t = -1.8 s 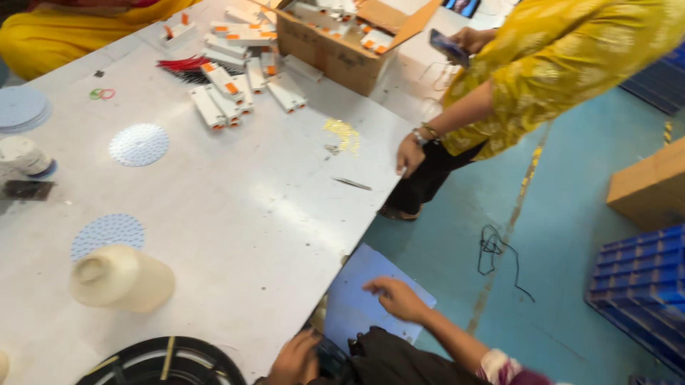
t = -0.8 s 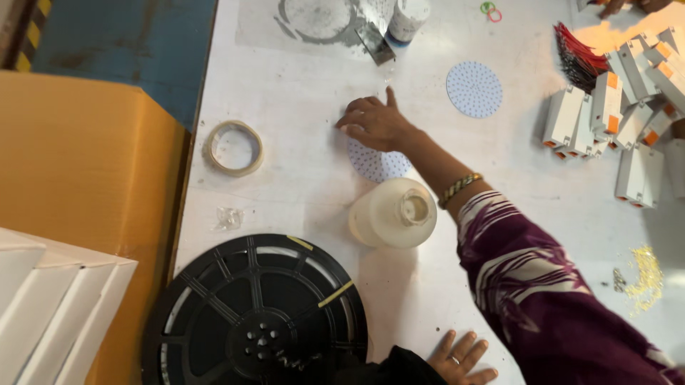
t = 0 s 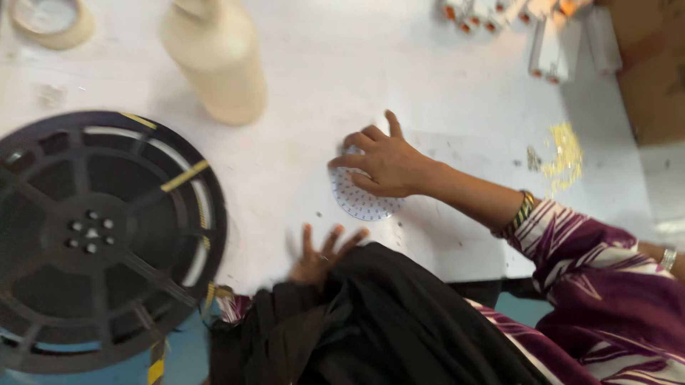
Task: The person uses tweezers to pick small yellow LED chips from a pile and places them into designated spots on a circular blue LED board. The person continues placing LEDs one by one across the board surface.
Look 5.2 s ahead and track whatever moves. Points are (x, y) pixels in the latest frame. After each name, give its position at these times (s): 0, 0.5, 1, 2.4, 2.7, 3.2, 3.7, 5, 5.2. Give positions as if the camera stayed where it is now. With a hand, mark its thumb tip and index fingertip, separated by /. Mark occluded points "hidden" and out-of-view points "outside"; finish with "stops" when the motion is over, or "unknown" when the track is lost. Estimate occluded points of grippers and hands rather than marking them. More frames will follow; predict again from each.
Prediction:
round blue LED board: (367, 185) (374, 230) stops
metal tweezers: (588, 82) (588, 82) (505, 176) (388, 175) (308, 122) (296, 118) (309, 126) (325, 106) (326, 100)
pile of yellow LED chips: (564, 154) (564, 154) (564, 154) (564, 154) (564, 154) (511, 179) (544, 181) stops
left hand: (361, 265)/(378, 241) (355, 279)/(366, 232) (345, 100)/(343, 107) (371, 167)/(377, 163) (309, 119)/(312, 129) (299, 117)/(303, 127) (312, 115)/(317, 125) (324, 106)/(327, 113) (324, 101)/(327, 108)
right hand: (357, 177)/(336, 166) (457, 174)/(445, 150) (500, 187)/(510, 185) (491, 205)/(499, 188) (613, 177)/(602, 173) (534, 132)/(506, 136) (614, 158)/(597, 154) (555, 119)/(527, 116) (511, 107)/(484, 108)

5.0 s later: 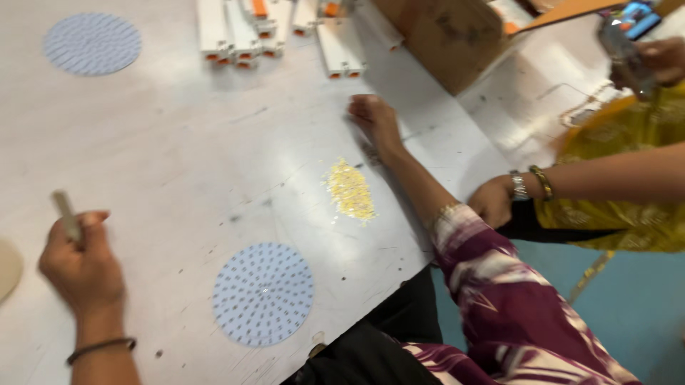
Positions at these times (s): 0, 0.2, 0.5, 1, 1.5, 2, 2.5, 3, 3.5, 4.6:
metal tweezers: (68, 218) (56, 214) (41, 220) (43, 235) (36, 321) (84, 335) (273, 243) (431, 244) (422, 259) (417, 205)
pile of yellow LED chips: (350, 190) (350, 190) (353, 178) (347, 181) (360, 206) stops
left hand: (88, 208)/(105, 211) (80, 205)/(96, 208) (66, 206)/(91, 212) (67, 225)/(85, 224) (52, 313)/(77, 313) (84, 353)/(111, 348) (272, 284)/(277, 251) (192, 276)/(195, 269) (231, 257)/(241, 241) (276, 227)/(289, 209)
right hand: (370, 95)/(350, 100) (328, 99)/(308, 110) (336, 123)/(314, 147) (353, 122)/(333, 137) (365, 116)/(350, 130) (341, 130)/(336, 147) (309, 270)/(295, 260) (410, 248)/(393, 243) (407, 259)/(405, 253) (421, 199)/(403, 195)

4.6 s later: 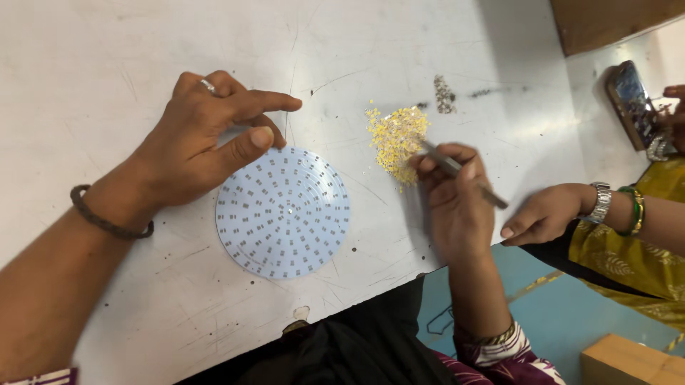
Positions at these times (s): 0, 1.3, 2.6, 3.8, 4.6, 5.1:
metal tweezers: (461, 173) (411, 240) (343, 283) (390, 253) (358, 276) (321, 270)
yellow LED chip: hidden (349, 216) (279, 250) (274, 253) stops
yellow LED chip: hidden hidden hidden (344, 216) (302, 241) (264, 237)
left hand: (276, 139)/(298, 110) (279, 182)/(307, 141) (287, 190)/(310, 155) (280, 190)/(305, 153) (287, 194)/(305, 157) (284, 195)/(302, 162)
right hand: (473, 170)/(448, 153) (388, 238)/(398, 231) (323, 275)/(338, 271) (372, 243)/(382, 237) (339, 263)/(349, 258) (300, 265)/(310, 256)

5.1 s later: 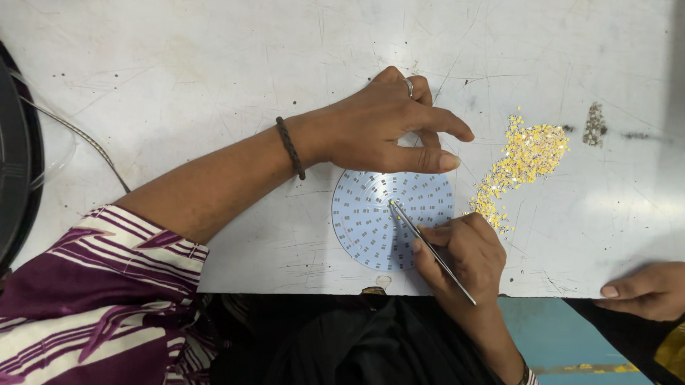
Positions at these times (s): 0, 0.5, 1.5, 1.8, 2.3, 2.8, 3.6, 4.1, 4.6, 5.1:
metal tweezers: (433, 252) (486, 271) (495, 263) (493, 261) (450, 282) (449, 284) (504, 274) (508, 274) (463, 283) (467, 273)
yellow LED chip: hidden hidden (476, 208) (472, 207) (407, 235) stops
yellow LED chip: hidden hidden hidden hidden hidden hidden hidden (472, 219) (417, 232) (414, 233)
right hand: (413, 239)/(428, 236) (461, 246)/(472, 245) (480, 247)/(493, 247) (478, 246)/(491, 244) (430, 267)/(445, 265) (432, 268)/(448, 266) (491, 254)/(504, 258) (495, 254)/(505, 256) (445, 269)/(459, 265) (445, 269)/(457, 258)

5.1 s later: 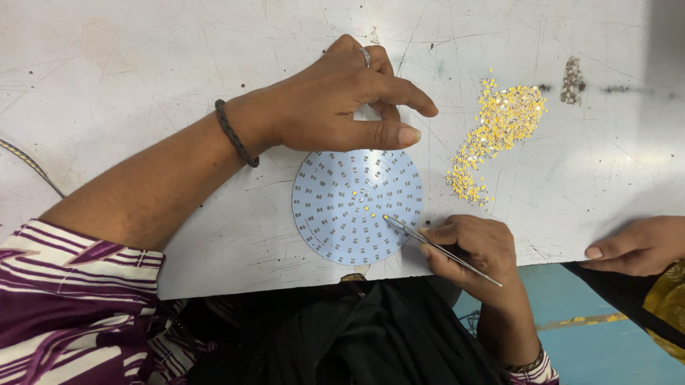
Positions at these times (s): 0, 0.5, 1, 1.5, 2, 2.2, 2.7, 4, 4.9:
metal tweezers: (443, 251) (521, 214) (488, 239) (473, 231) (471, 231) (468, 247) (455, 247) (482, 250) (392, 240)
yellow LED chip: hidden hidden (449, 188) (430, 186) (428, 186) (412, 206) (393, 221) stops
yellow LED chip: hidden hidden hidden hidden hidden hidden hidden (422, 214) (339, 196)
left hand: (414, 148)/(426, 118) (409, 144)/(424, 114) (410, 145)/(423, 116) (407, 143)/(419, 119) (408, 144)/(420, 120) (407, 146)/(418, 123) (411, 147)/(419, 124) (404, 145)/(414, 122) (409, 145)/(413, 129)
right hand: (421, 249)/(432, 236) (495, 205)/(499, 204) (469, 225)/(478, 225) (450, 225)/(463, 217) (451, 224)/(462, 218) (444, 237)/(454, 232) (433, 247)/(441, 236) (452, 242)/(465, 236) (370, 230)/(382, 222)

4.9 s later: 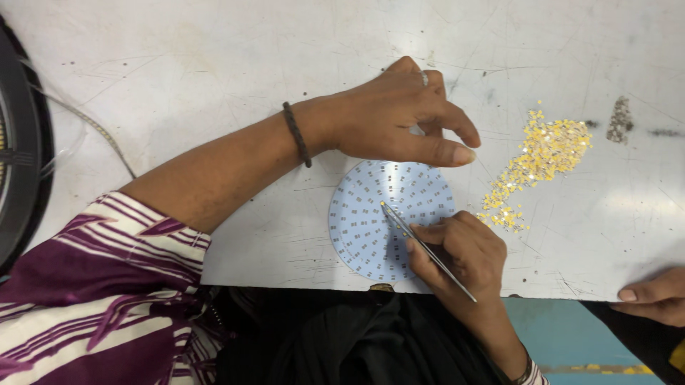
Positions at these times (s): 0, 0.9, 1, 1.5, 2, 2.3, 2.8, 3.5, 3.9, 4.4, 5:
metal tweezers: (430, 252) (512, 274) (509, 271) (507, 267) (508, 266) (512, 270) (437, 248) (419, 245) (450, 262) (419, 240) (517, 285)
yellow LED chip: hidden (466, 219) (466, 219) (464, 214) (464, 215) (468, 217) (390, 194) (377, 190) stops
right hand: (409, 240)/(422, 233) (492, 255)/(508, 258) (491, 255)/(506, 254) (487, 253)/(501, 253) (489, 252)/(501, 247) (492, 255)/(503, 252) (414, 230)/(427, 231) (404, 229)/(418, 227) (433, 245)/(443, 241) (399, 224)/(412, 221) (501, 264)/(509, 268)

